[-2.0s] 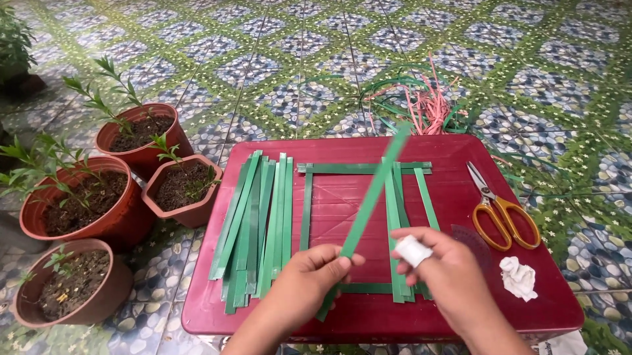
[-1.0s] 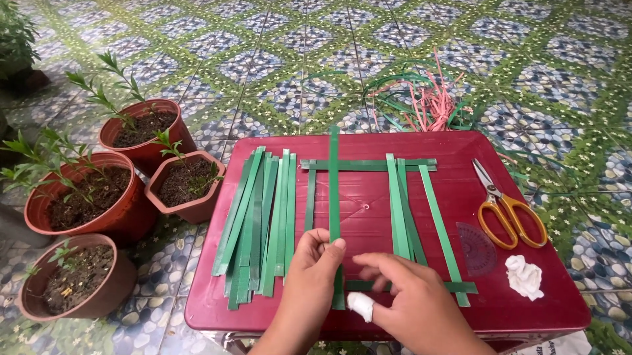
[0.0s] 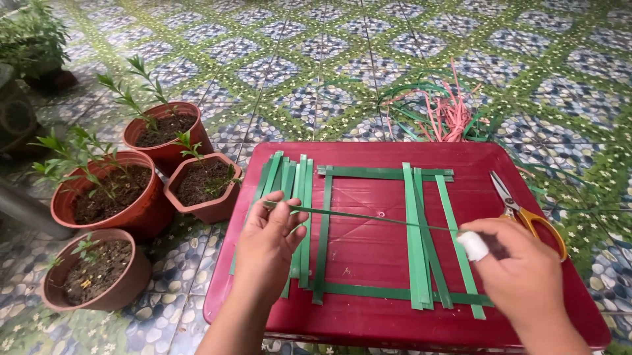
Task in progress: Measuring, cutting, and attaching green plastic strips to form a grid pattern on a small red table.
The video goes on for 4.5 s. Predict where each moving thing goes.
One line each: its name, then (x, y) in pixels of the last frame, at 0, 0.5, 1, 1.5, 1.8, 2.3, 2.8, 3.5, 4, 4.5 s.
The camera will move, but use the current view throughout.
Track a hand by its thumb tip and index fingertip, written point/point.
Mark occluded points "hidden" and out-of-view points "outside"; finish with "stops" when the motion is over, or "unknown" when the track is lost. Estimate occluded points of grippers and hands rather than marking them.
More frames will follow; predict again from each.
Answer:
green plastic strip: (363, 217) (387, 219) (375, 217) (392, 226) (442, 251) (472, 263) (475, 265) (453, 263) (445, 265) (442, 262)
left hand: (282, 204)/(281, 197) (305, 218)/(301, 213) (298, 213)/(295, 206) (321, 228)/(318, 224) (366, 256)/(367, 251) (379, 268)/(375, 261) (384, 269)/(379, 261) (387, 275)/(382, 267) (384, 274)/(378, 271) (375, 271)/(371, 269)
right hand: (466, 241)/(463, 228) (484, 233)/(481, 216) (474, 234)/(470, 223) (454, 243)/(452, 228) (416, 269)/(396, 245) (396, 268)/(398, 259) (401, 263)/(403, 255) (402, 272)/(397, 257) (402, 274)/(397, 260) (400, 268)/(400, 255)

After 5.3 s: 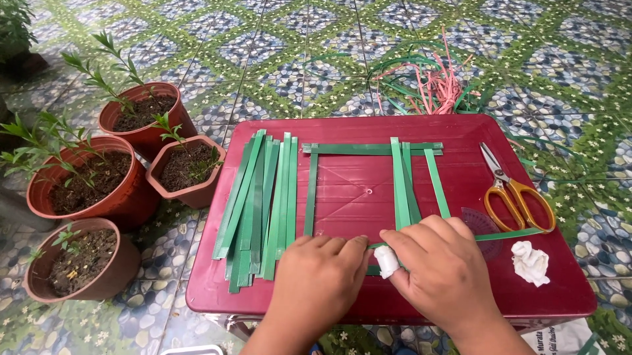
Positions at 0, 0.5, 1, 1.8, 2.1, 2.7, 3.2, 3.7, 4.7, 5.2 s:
green plastic strip: (434, 242) (411, 237) (383, 226) (377, 214) (370, 228) (320, 261) (313, 235) (319, 243) (329, 254) (316, 238)
left hand: (368, 250)/(361, 245) (349, 237)/(343, 239) (331, 230)/(328, 224) (301, 214)/(297, 212) (321, 237)/(335, 232) (369, 248)/(361, 249) (347, 235)/(339, 230) (359, 244)/(335, 252) (344, 258)/(351, 259) (350, 236)/(336, 242)
right hand: (395, 250)/(385, 236) (396, 245)/(392, 232) (421, 240)/(410, 222) (433, 225)/(433, 214) (414, 238)/(405, 226) (394, 251)/(386, 242) (407, 242)/(400, 231) (414, 254)/(388, 239) (390, 248)/(388, 243) (404, 250)/(398, 235)

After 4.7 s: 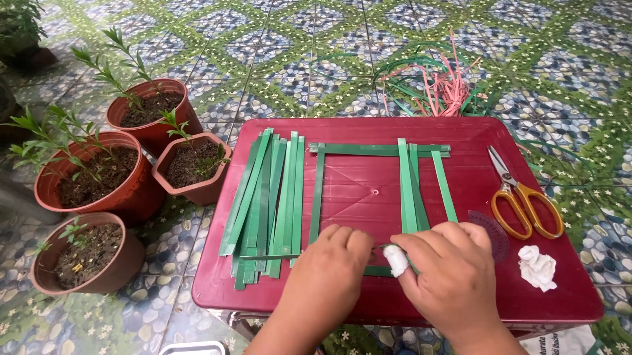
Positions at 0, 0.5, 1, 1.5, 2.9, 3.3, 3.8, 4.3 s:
green plastic strip: (334, 252) (321, 236) (324, 227) (309, 241) (284, 262) (289, 254) (327, 216) (342, 206)
left hand: (349, 256)/(355, 258) (355, 235)/(342, 240) (339, 227)/(329, 228) (363, 239)/(357, 240) (372, 248)/(358, 262) (366, 246)/(352, 260) (318, 221)/(318, 216) (292, 208)/(288, 202)
right hand: (395, 248)/(394, 242) (409, 250)/(403, 235) (416, 238)/(413, 224) (412, 247)/(402, 235) (399, 253)/(392, 248) (395, 252)/(388, 241) (430, 234)/(421, 220) (453, 221)/(446, 208)

